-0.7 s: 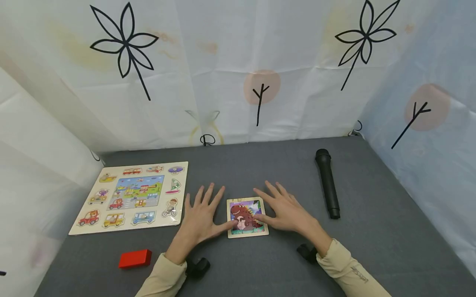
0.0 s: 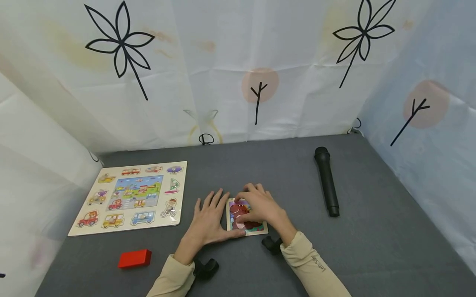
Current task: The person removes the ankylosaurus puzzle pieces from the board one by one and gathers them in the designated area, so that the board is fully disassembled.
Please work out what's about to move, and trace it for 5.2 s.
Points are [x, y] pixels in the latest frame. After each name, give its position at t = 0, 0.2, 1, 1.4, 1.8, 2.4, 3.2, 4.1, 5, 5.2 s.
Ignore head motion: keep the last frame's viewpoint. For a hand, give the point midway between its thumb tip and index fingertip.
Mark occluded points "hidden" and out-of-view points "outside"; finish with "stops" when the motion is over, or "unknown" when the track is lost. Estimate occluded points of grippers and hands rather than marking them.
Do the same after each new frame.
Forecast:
purple and dark red corner puzzle piece: [235, 207] [235, 207] [235, 207] [234, 206] [234, 206] [235, 205] [257, 180] [261, 183] stops
right hand: [234, 212] [233, 213] [232, 215] [231, 217] [231, 211] [231, 206] [256, 180] [261, 183] [255, 187] [247, 192]

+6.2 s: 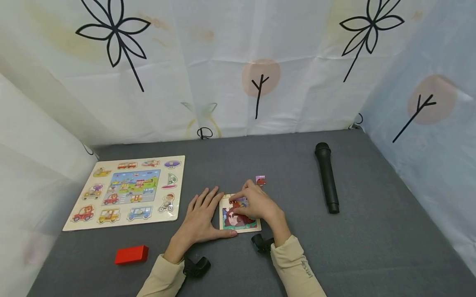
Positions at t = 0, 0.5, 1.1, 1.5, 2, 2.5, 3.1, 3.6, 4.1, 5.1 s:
purple and brown edge puzzle piece: [239, 203] [239, 203] [239, 202] [238, 201] [237, 201] [237, 201] [239, 201] [245, 196] [259, 181] [275, 179]
right hand: [230, 207] [230, 208] [230, 207] [230, 205] [230, 205] [230, 205] [234, 204] [240, 198] [255, 184] [272, 180]

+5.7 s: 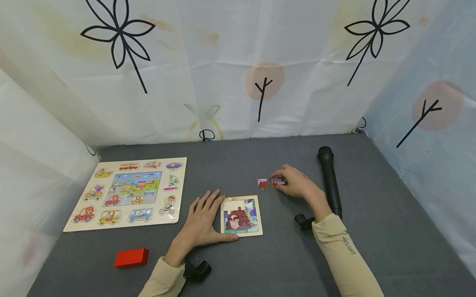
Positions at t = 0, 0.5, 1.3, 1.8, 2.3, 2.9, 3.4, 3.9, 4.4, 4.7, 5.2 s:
purple, white and green corner puzzle piece: [251, 205] [251, 205] [251, 205] [250, 206] [251, 207] [251, 206] [249, 206] [252, 203] [268, 189] [280, 184] [292, 183]
right hand: [272, 183] [260, 190] [246, 209] [245, 213] [245, 214] [245, 208] [246, 206] [249, 202] [266, 189] [278, 183] [290, 182]

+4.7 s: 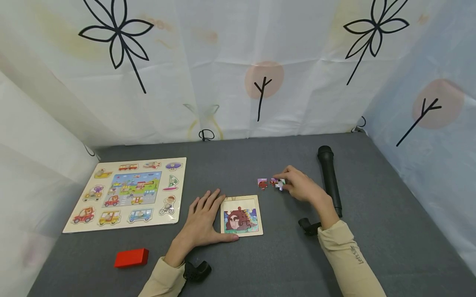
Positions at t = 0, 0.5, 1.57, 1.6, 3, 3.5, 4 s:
purple, white and green corner puzzle piece: [280, 184] [291, 182] stops
right hand: [278, 182] [290, 181] [288, 178] [287, 178] [226, 213] [224, 220] [224, 221]

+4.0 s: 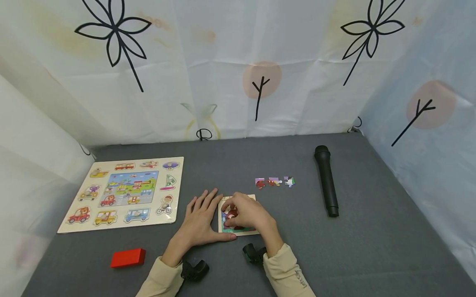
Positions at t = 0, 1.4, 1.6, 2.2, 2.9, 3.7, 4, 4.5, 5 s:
blue and brown dinosaur face puzzle piece: [229, 214] [229, 213] [228, 213] [235, 207] [245, 204] [262, 196] stops
right hand: [222, 220] [222, 217] [222, 215] [229, 209] [241, 207] [257, 199] stops

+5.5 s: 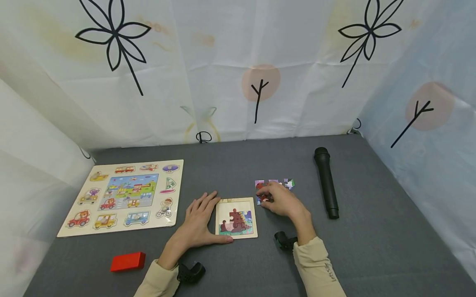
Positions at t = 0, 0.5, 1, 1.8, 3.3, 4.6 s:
brown dinosaur body puzzle piece: [237, 217] [237, 217] [237, 217] [236, 216] [236, 215] [270, 197]
right hand: [259, 200] [253, 202] [241, 207] [231, 220] [232, 223] [264, 201]

